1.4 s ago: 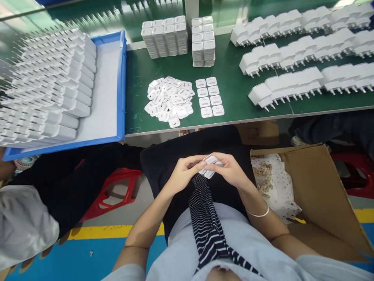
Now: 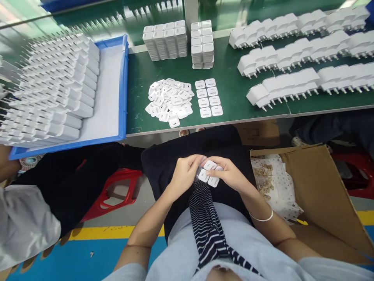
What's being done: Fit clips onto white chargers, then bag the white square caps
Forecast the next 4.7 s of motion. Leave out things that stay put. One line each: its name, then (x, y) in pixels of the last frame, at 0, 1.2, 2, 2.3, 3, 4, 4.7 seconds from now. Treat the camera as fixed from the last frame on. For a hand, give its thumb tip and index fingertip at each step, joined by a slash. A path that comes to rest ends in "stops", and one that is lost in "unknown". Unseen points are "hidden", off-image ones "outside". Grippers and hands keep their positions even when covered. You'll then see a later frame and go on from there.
clear film sheet of white square caps: (209, 173) (203, 153) (204, 161) (205, 159) (210, 161) (206, 159) (202, 151)
left hand: (204, 158)/(209, 159) (197, 146)/(201, 137) (202, 151)/(203, 160) (182, 145)/(186, 141) (154, 92)/(146, 81) (171, 102)/(163, 98) (184, 135)/(185, 127)
right hand: (205, 173)/(202, 165) (202, 156)/(202, 150) (200, 165)/(204, 161) (206, 162)/(210, 159) (209, 159)/(212, 159) (205, 156)/(208, 157) (208, 148)/(204, 148)

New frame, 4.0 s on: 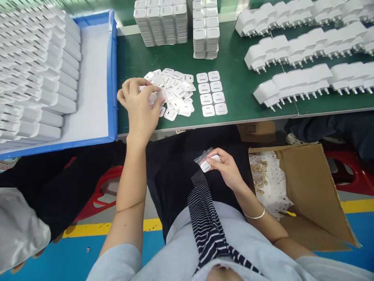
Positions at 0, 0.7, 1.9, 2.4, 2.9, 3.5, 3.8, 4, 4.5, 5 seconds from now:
clear film sheet of white square caps: (207, 161) (203, 153) (213, 147) (199, 142) (197, 145) hidden hidden hidden hidden hidden
clear film sheet of white square caps: (212, 93) (212, 93) (212, 93) (212, 93) (212, 93) (212, 93) (212, 93) (212, 94) (215, 155) (208, 168)
white square cap: hidden hidden (173, 147) (186, 151) (198, 154) hidden hidden hidden hidden hidden
left hand: (169, 98)/(160, 93) (185, 137)/(187, 128) (174, 149)/(175, 147) (205, 156)/(202, 147) (198, 155)/(196, 150) (150, 101)/(151, 96) (172, 108)/(169, 91) (217, 128)/(225, 117) (216, 166)/(223, 145) (209, 157)/(213, 160)
right hand: (207, 159)/(210, 159) (210, 150)/(206, 150) (219, 147)/(218, 145) (208, 152)/(203, 146) (209, 148)/(203, 147) unknown

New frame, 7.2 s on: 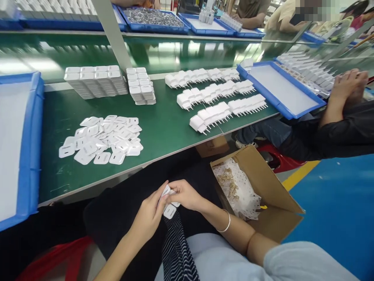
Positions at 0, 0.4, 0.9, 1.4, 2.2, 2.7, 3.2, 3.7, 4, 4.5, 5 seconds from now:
clear film sheet of white square caps: (170, 203) (168, 204) (181, 205) (174, 203) (165, 196) (168, 203) (176, 198) (170, 184) (167, 176) (163, 210) (167, 216)
left hand: (166, 195)/(170, 181) (161, 191)/(164, 190) (87, 175)/(97, 173) unknown
right hand: (162, 203)/(165, 200) (161, 207)/(163, 202) (177, 208)/(178, 204) (170, 205)/(172, 202) (162, 209)/(160, 200) (164, 208)/(163, 202) (177, 202)/(174, 197) (175, 181)/(168, 181) (174, 176)/(165, 172) (168, 222)/(161, 210) (163, 219)/(163, 219)

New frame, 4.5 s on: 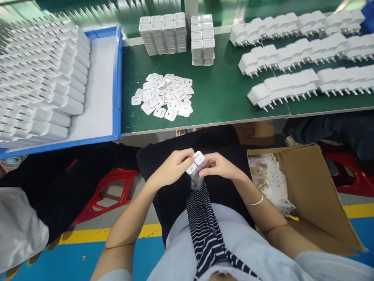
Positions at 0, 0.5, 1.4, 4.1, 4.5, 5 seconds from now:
left hand: (194, 157)/(190, 166) (205, 164)/(208, 163) (198, 160)/(201, 155) (170, 90)/(176, 84) (167, 92)/(175, 91) (168, 93)/(174, 93)
right hand: (200, 176)/(194, 165) (197, 172)/(195, 173) (198, 168)/(196, 162) (171, 28)/(168, 20) (184, 39)/(196, 41) (207, 21)/(204, 29)

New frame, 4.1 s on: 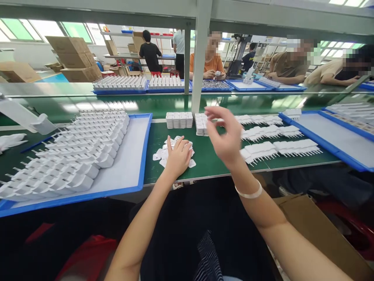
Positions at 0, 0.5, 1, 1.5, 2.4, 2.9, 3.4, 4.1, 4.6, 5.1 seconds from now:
bunch of white cap sheets: hidden hidden (203, 122) (243, 120) (208, 151) (210, 151) (198, 197) (208, 208) (213, 204) (214, 195)
left hand: (191, 151)/(194, 147) (189, 152)/(193, 151) (189, 152)/(193, 152) (226, 199)/(225, 191) (191, 176)/(188, 170) (198, 211)/(196, 209) (206, 189)/(204, 177) (197, 196)/(196, 185) (206, 187)/(201, 177) (206, 181)/(202, 171)
right hand: (200, 127)/(196, 121) (196, 123)/(203, 124) (209, 117)/(208, 120) (250, 127)/(246, 125) (213, 160)/(211, 154) (217, 160)/(214, 156) (216, 215)/(209, 198) (209, 206)/(203, 204) (211, 198)/(206, 197) (212, 192)/(207, 188)

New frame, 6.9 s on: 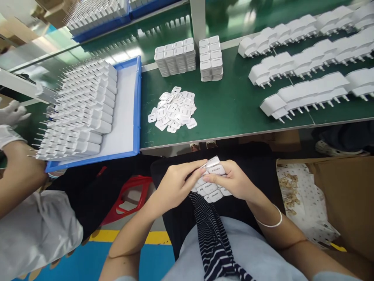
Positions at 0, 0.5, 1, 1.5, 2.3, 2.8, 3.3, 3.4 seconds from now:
bunch of white cap sheets: (212, 180) (212, 178) (217, 173) (219, 167) (219, 165) (212, 167) stops
left hand: (204, 172)/(212, 163) (180, 135)/(176, 151) (174, 98)/(173, 97) (219, 161)/(226, 158) (216, 159)/(221, 151) (208, 144)/(207, 154) (174, 124)/(176, 123) (176, 118)/(175, 118)
right hand: (203, 180)/(204, 182) (211, 179)/(209, 179) (215, 168)/(211, 165) (211, 164)/(211, 163) (210, 165)/(210, 164) (207, 171)/(206, 170) (207, 170)/(206, 166) (207, 169)/(207, 165)

